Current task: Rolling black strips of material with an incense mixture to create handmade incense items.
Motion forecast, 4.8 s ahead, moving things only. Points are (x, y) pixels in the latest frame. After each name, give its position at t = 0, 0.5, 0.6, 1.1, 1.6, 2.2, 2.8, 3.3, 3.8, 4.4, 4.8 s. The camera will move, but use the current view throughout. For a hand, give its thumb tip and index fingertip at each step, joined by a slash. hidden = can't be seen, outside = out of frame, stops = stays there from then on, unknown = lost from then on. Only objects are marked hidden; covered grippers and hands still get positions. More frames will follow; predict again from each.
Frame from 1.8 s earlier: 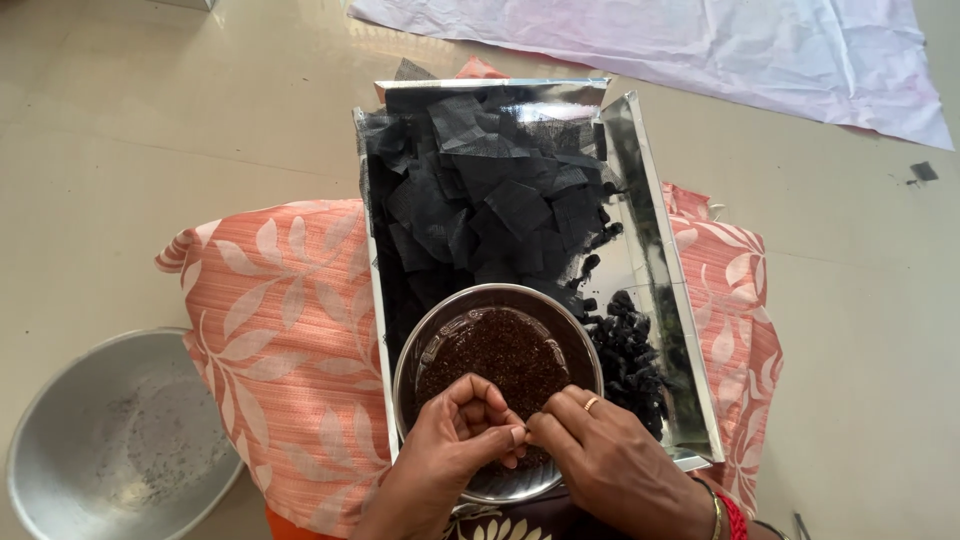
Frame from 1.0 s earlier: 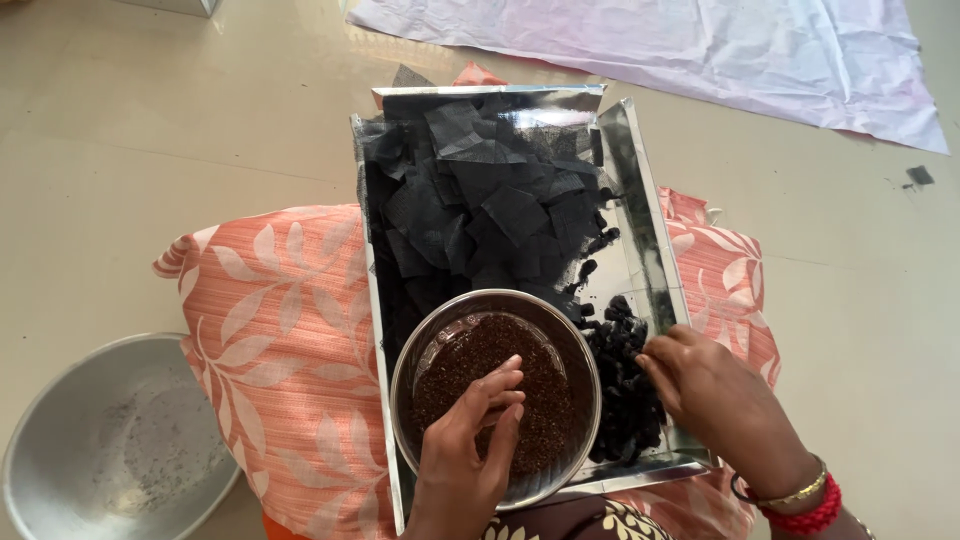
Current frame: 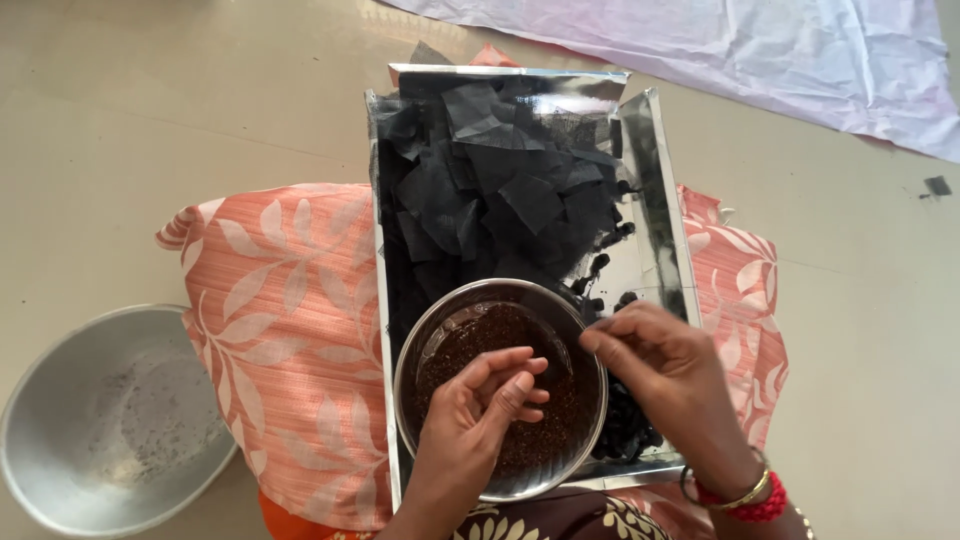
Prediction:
black fabric square: (594, 327) (510, 391) (506, 397) (510, 392) (509, 386) (522, 394) (519, 392) (523, 397) (523, 395) (509, 379) (517, 395)
left hand: (524, 376)/(535, 351) (488, 382)/(510, 369) (505, 394)/(520, 372) (518, 399)/(506, 362) (515, 394)/(513, 365) (515, 388)/(513, 365) (518, 388)/(516, 362) (513, 390)/(507, 356) (517, 394)/(520, 390) (480, 370)/(494, 358) (500, 382)/(519, 373)
right hand: (597, 338)/(595, 337) (541, 413)/(525, 390) (546, 395)/(532, 364) (539, 410)/(528, 388) (525, 412)/(516, 397) (536, 395)/(529, 383) (534, 408)/(521, 395) (537, 395)/(534, 393) (535, 393)/(530, 386) (542, 437)/(530, 424) (543, 411)/(539, 394)

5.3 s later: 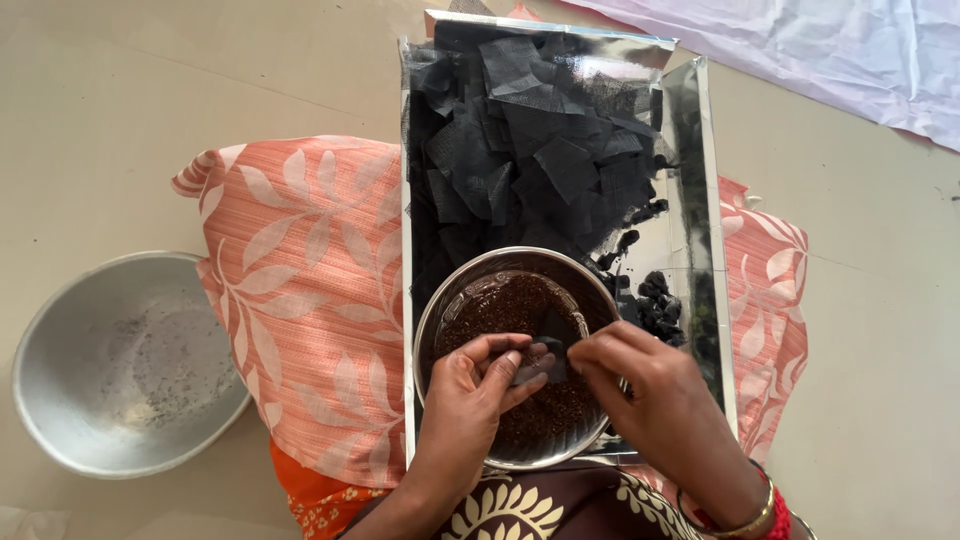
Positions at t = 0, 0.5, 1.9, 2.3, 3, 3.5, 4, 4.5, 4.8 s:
left hand: (512, 349)/(533, 340) (501, 341)/(519, 331) (525, 355)/(546, 352) (530, 366)/(552, 357) (532, 366)/(549, 367) (556, 383)/(556, 362) (547, 382)/(555, 363) (552, 376)/(546, 327) (545, 375)/(545, 325)
right hand: (581, 364)/(574, 349) (558, 397)/(558, 388) (569, 374)/(555, 328) (577, 363)/(563, 361) (570, 377)/(562, 367) (582, 362)/(575, 355) (572, 371)/(567, 359) (573, 375)/(555, 357) (580, 373)/(558, 356)

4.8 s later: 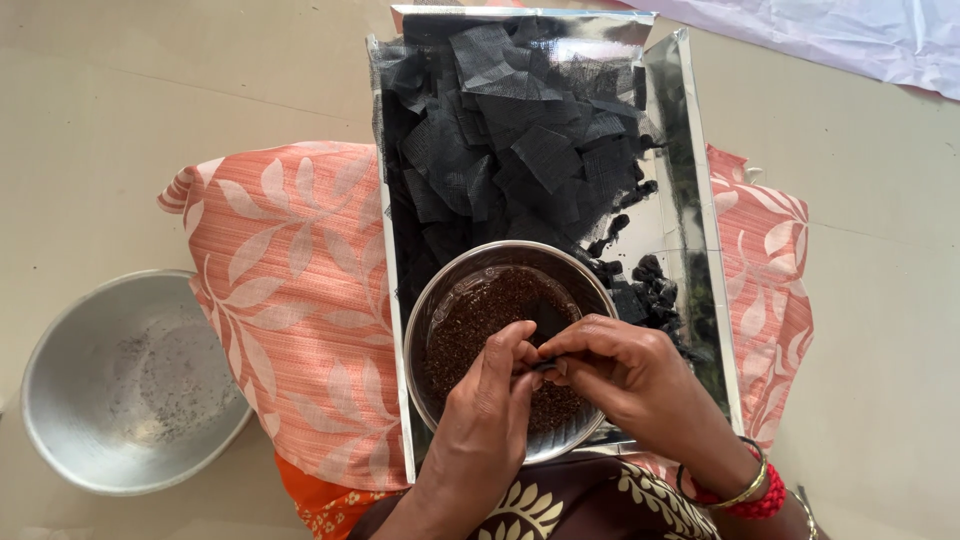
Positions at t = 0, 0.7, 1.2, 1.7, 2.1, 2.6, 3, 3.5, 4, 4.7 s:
black fabric square: (543, 364) (555, 363) (554, 367) (548, 383) (548, 382) (551, 384) (553, 385) hidden hidden (563, 396)
left hand: (533, 374)/(530, 324) (558, 386)/(545, 332) (555, 386)/(561, 362) (541, 381)/(542, 371) (541, 386)/(548, 377) (564, 413)/(574, 390) (544, 387)/(547, 379) (568, 407)/(573, 389) (539, 378)/(536, 368) (556, 405)/(551, 390)
right hand: (569, 370)/(545, 355) (566, 367)/(554, 360) (573, 375)/(565, 365) (568, 394)/(548, 345) (580, 418)/(544, 352) (584, 385)/(596, 417) (568, 380)/(564, 340) (587, 380)/(602, 419) (552, 416)/(545, 355) (572, 390)/(586, 426)

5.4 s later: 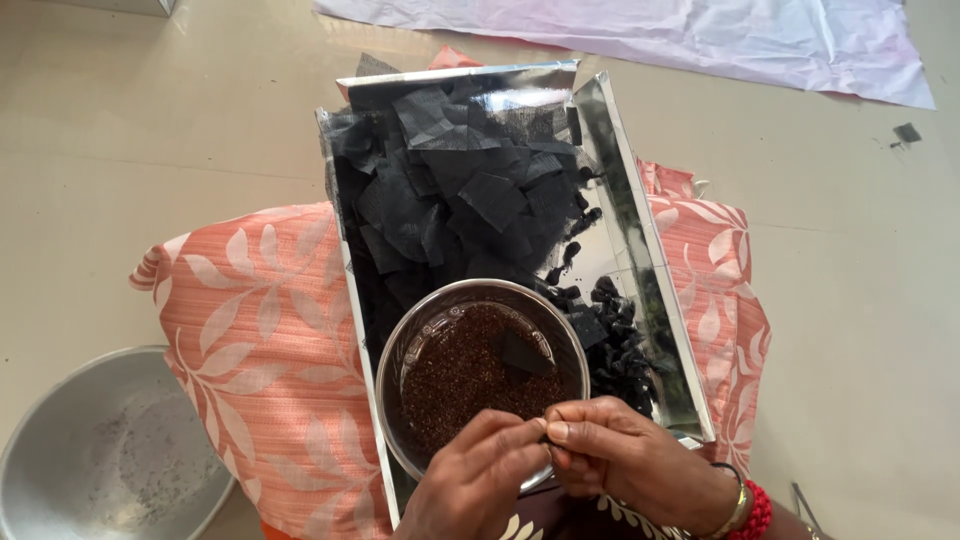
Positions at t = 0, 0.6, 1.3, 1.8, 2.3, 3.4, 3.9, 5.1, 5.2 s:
black fabric square: (523, 353) (523, 369) (523, 388) (483, 394) (474, 384) (501, 397) (508, 405) (502, 395) (503, 394)
left hand: (534, 462)/(542, 450) (508, 374)/(525, 345) (523, 390)/(518, 399) (489, 397)/(475, 381) (453, 394)/(457, 362) (501, 410)/(511, 377) (494, 402)/(505, 372) (488, 400)/(494, 385) (485, 399)/(496, 388)
right hand: (555, 427)/(574, 460) (644, 367)/(649, 362) (537, 406)/(537, 375) (514, 389)/(509, 367) (510, 437)/(485, 411) (523, 412)/(506, 395) (529, 446)/(519, 404) (533, 406)/(532, 400) (534, 404)/(535, 399)

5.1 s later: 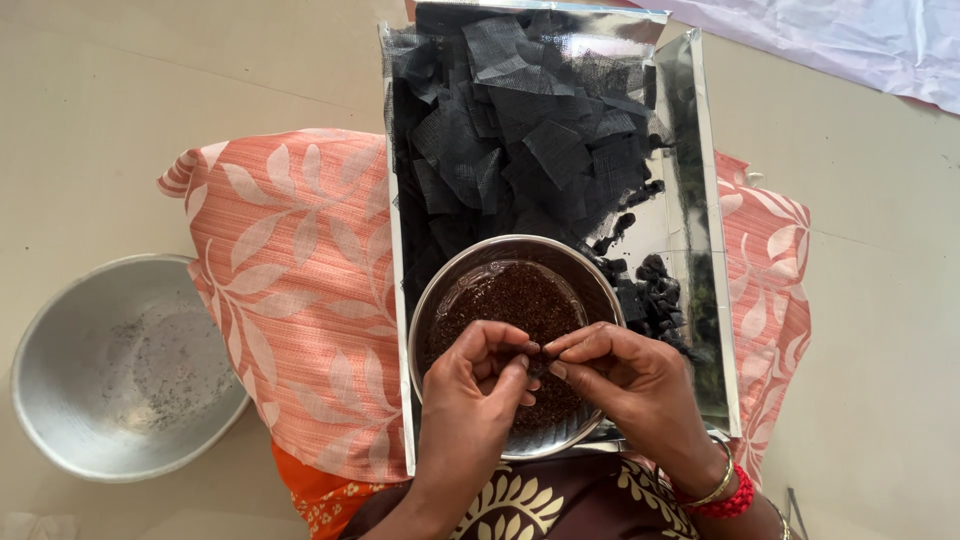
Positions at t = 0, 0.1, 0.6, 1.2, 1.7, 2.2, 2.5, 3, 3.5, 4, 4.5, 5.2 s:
black fabric square: (537, 357) (538, 356) (556, 348) (563, 359) (559, 354) (567, 365) (554, 371) (550, 379) (572, 371) (560, 376) (571, 385) (563, 386)
left hand: (525, 360)/(532, 345) (521, 358)/(533, 349) (547, 376)/(538, 335) (552, 372)/(552, 359) (555, 370)/(559, 351) (551, 368)/(558, 358) (553, 370)/(550, 360) (551, 375)/(548, 359) (565, 386)/(560, 373) (549, 377)/(543, 371) (568, 408)/(553, 400) (561, 396)/(545, 378)
right hand: (566, 372)/(566, 366) (567, 370)/(568, 366) (579, 356)/(576, 333) (573, 371)/(570, 354) (569, 376)/(558, 349) (582, 368)/(578, 358) (573, 377)/(570, 367) (557, 406)/(551, 374) (583, 363)/(580, 357) (586, 398)/(557, 349) (585, 381)/(605, 416) (579, 408)/(591, 408)

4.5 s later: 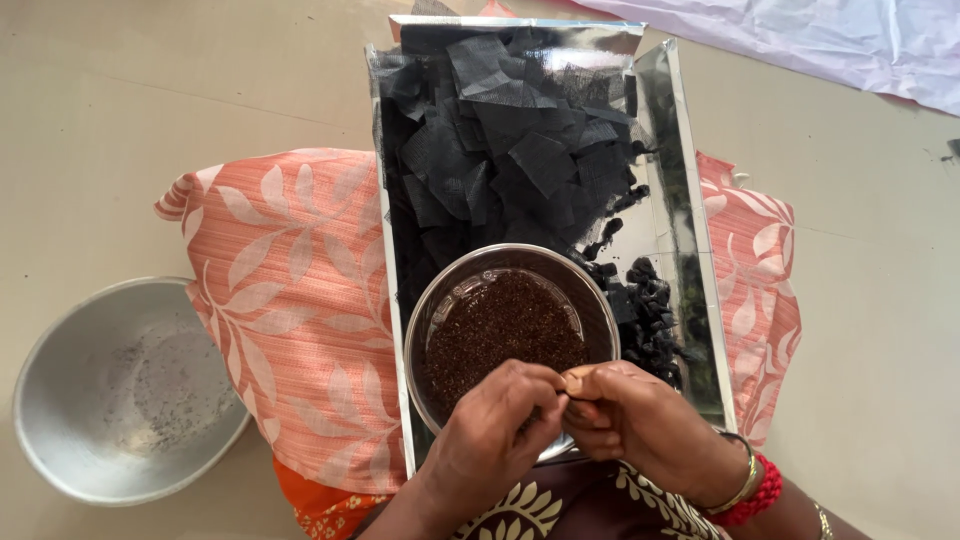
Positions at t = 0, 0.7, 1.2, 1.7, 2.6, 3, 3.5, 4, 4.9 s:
black fabric square: (621, 305) (621, 305) (621, 305) (621, 305) (621, 305) (621, 305) (621, 305) (617, 269) (495, 355)
left hand: (560, 410)/(545, 403) (553, 399)/(537, 382) (541, 395)/(521, 376) (547, 386)/(526, 375) (539, 389)/(517, 374) (556, 418)/(549, 419) (550, 375)/(550, 349) (532, 360)/(538, 339) (476, 343)/(484, 339)
right hand: (578, 383)/(599, 418) (573, 410)/(585, 410) (561, 398)/(548, 381) (566, 417)/(562, 388) (565, 421)/(549, 379) (575, 404)/(589, 418) (654, 358)/(659, 349) (616, 277)/(613, 268) (528, 402)/(507, 386)

